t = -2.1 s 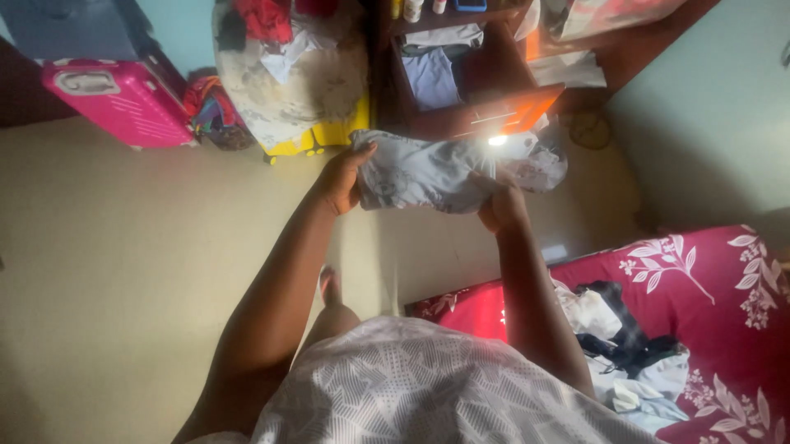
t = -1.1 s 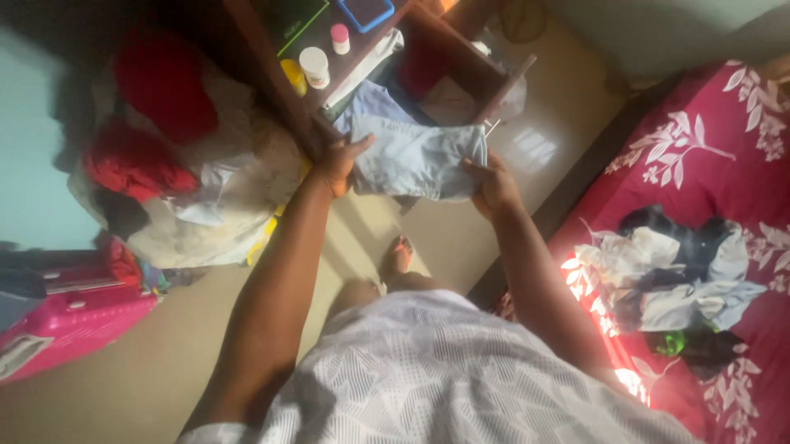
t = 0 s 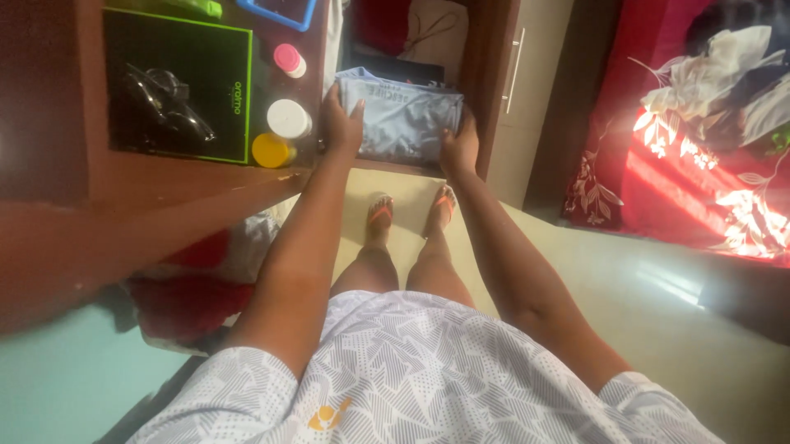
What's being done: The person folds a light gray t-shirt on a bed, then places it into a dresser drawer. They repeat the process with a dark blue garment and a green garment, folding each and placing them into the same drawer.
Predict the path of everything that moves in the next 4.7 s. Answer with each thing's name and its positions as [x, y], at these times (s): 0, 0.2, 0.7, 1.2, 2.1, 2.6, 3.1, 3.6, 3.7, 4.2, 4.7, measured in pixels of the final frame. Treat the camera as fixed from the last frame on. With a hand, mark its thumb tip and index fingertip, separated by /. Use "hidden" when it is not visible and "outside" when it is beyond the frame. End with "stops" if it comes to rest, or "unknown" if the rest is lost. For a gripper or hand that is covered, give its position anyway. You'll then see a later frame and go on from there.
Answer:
light gray t-shirt with REGAL print: [768, 111] [768, 111] [768, 111] [768, 111] [768, 111] [768, 111] [768, 111] [768, 111] [768, 111] [768, 111] [781, 101]
left hand: [361, 105]/[339, 83] [350, 121]/[339, 79] [388, 126]/[382, 89] [404, 139]/[376, 86] [529, 86]/[531, 48] outside outside outside outside outside outside
right hand: [448, 131]/[463, 105] [452, 136]/[459, 95] [396, 150]/[396, 107] [398, 151]/[418, 95] [524, 152]/[551, 114] [599, 174]/[628, 146] [682, 161]/[711, 143] outside outside outside [752, 102]/[752, 107]

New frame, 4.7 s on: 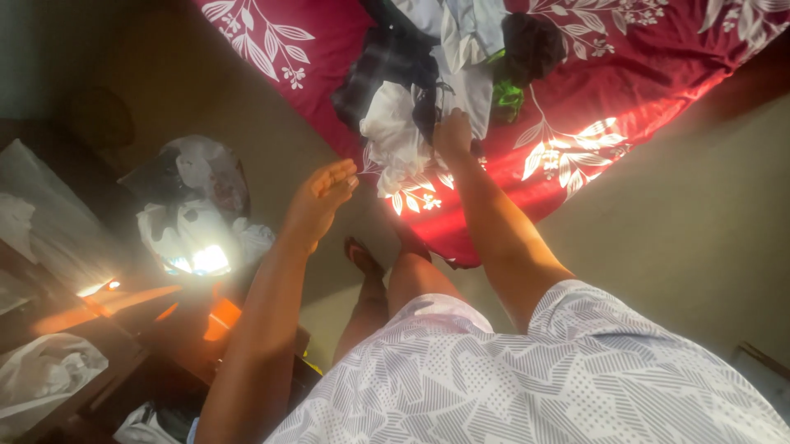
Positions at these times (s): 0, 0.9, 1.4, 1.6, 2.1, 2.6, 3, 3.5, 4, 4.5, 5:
light gray t-shirt with REGAL print: [465, 84] [441, 95] [295, 331] [280, 396] [422, 397] [718, 427] outside [747, 326] outside outside outside
left hand: [351, 184]/[349, 165] [351, 220]/[351, 194] [269, 365]/[296, 355] [285, 415]/[311, 403] [290, 437]/[292, 399] outside outside [733, 282]/[727, 265] outside outside outside
right hand: [440, 123]/[448, 117] [461, 146]/[451, 130] [348, 408]/[360, 377] outside outside/[550, 442] outside outside outside outside outside outside

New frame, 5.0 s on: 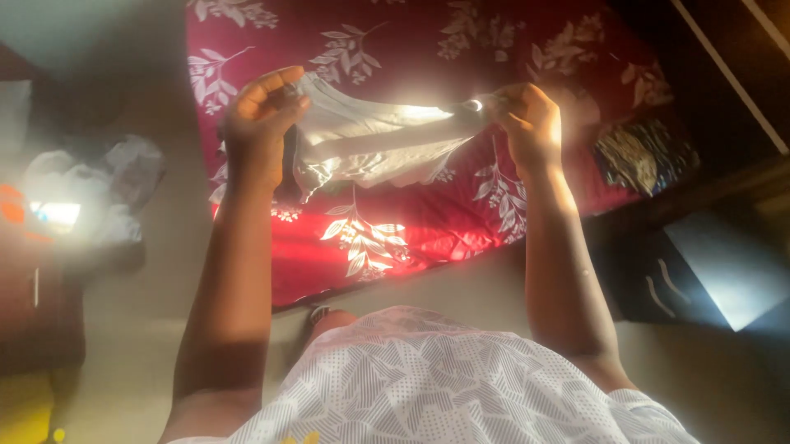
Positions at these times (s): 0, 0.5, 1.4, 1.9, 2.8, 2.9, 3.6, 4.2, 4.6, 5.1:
light gray t-shirt with REGAL print: [383, 142] [378, 181] [378, 191] [366, 185] [396, 173] [404, 173] [345, 196] [294, 174] [304, 170] [370, 177]
left hand: [304, 105]/[295, 73] [289, 135]/[275, 111] [374, 123]/[373, 87] [370, 113]/[369, 91] [363, 174]/[353, 158] [362, 175]/[350, 156] [286, 167]/[291, 152] [218, 181]/[227, 172] [228, 175]/[231, 173] [317, 157]/[317, 153]
right hand: [494, 103]/[497, 96] [477, 118]/[478, 101] [407, 129]/[393, 104] [369, 132]/[376, 101] [410, 71]/[421, 63] [418, 65]/[432, 59] [385, 167]/[375, 171] [359, 139]/[338, 140] [386, 129]/[384, 113] [400, 119]/[400, 112]

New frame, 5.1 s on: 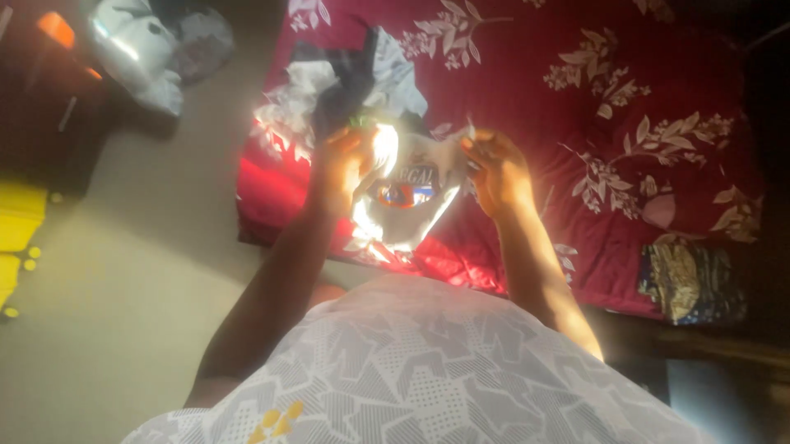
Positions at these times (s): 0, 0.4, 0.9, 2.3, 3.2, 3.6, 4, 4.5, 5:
light gray t-shirt with REGAL print: [410, 185] [481, 191] [494, 223] [482, 140] [435, 157] [465, 178] [462, 218] [463, 213] [477, 207]
left hand: [367, 139]/[370, 134] [463, 152]/[455, 139] [505, 159]/[501, 152] [481, 54]/[463, 76] [307, 100]/[301, 81] [397, 128]/[403, 130] [471, 172]/[466, 162] [429, 166]/[424, 152] [443, 150]/[441, 139]
right hand: [472, 143]/[476, 135] [509, 145]/[513, 137] [515, 173]/[516, 160] [456, 212]/[463, 186] [549, 151]/[547, 148] [538, 159]/[537, 144] [512, 164]/[516, 144] [536, 175]/[527, 159] [561, 167]/[560, 153]

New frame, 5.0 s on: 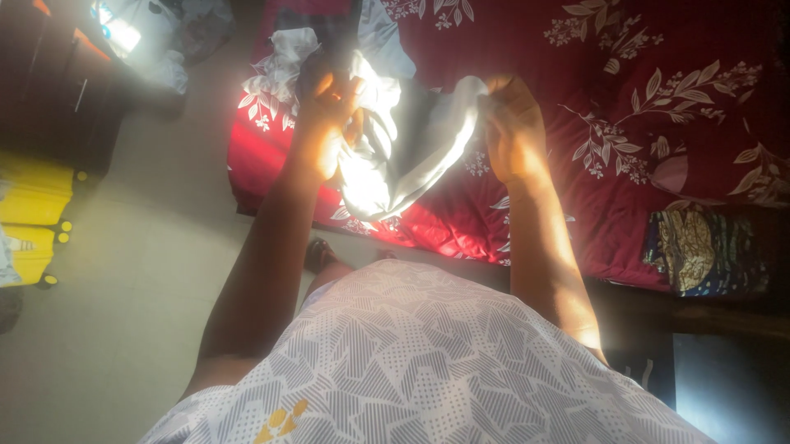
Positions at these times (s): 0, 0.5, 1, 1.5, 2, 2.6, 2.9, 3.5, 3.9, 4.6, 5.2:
light gray t-shirt with REGAL print: [401, 148] [403, 159] [406, 162] [413, 173] [402, 186] [391, 163] [391, 163] [397, 165] [400, 170] [398, 181] [374, 148]
left hand: [359, 87]/[360, 77] [386, 99]/[386, 88] [397, 117]/[386, 101] [407, 119]/[399, 109] [416, 137]/[409, 127] [375, 119]/[382, 117] [367, 113]/[372, 112] [377, 114]/[376, 84] [389, 111]/[382, 95] [399, 129]/[394, 112] [350, 99]/[347, 81]
right hand: [484, 100]/[483, 85] [424, 107]/[425, 89] [426, 104]/[428, 93] [438, 116]/[430, 112] [452, 105]/[440, 91] [456, 121]/[452, 104] [463, 120]/[454, 111] [470, 116]/[468, 106] [466, 112]/[458, 97] [420, 127]/[414, 112] [421, 157]/[411, 137]

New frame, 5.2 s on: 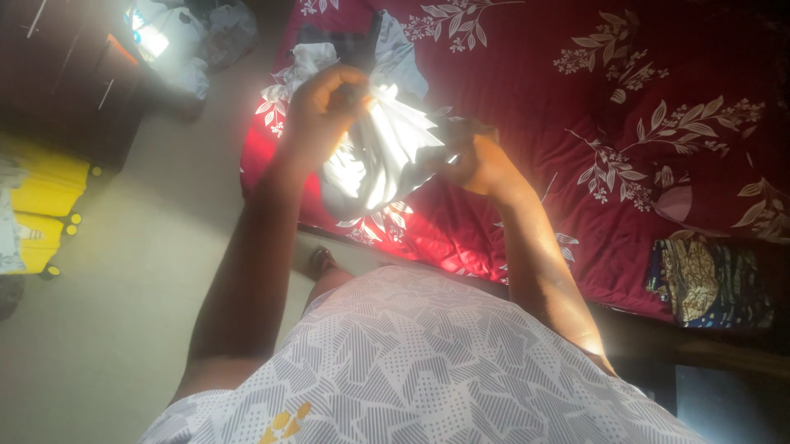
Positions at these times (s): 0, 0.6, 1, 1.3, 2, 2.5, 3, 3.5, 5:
light gray t-shirt with REGAL print: [385, 150] [376, 115] [370, 105] [372, 105] [377, 78] [393, 85] [390, 81] [400, 95] [413, 99]
left hand: [366, 103]/[364, 85] [329, 53]/[322, 40] [300, 26]/[294, 13] outside outside outside outside [322, 7]/outside [433, 6]/outside
right hand: [429, 162]/[421, 143] [434, 160]/[435, 150] [429, 169]/[426, 153] [434, 158]/[431, 141] [421, 168]/[432, 157] [441, 153]/[448, 147] [452, 149]/[444, 136] [478, 98]/[489, 84] [437, 33]/[451, 6]

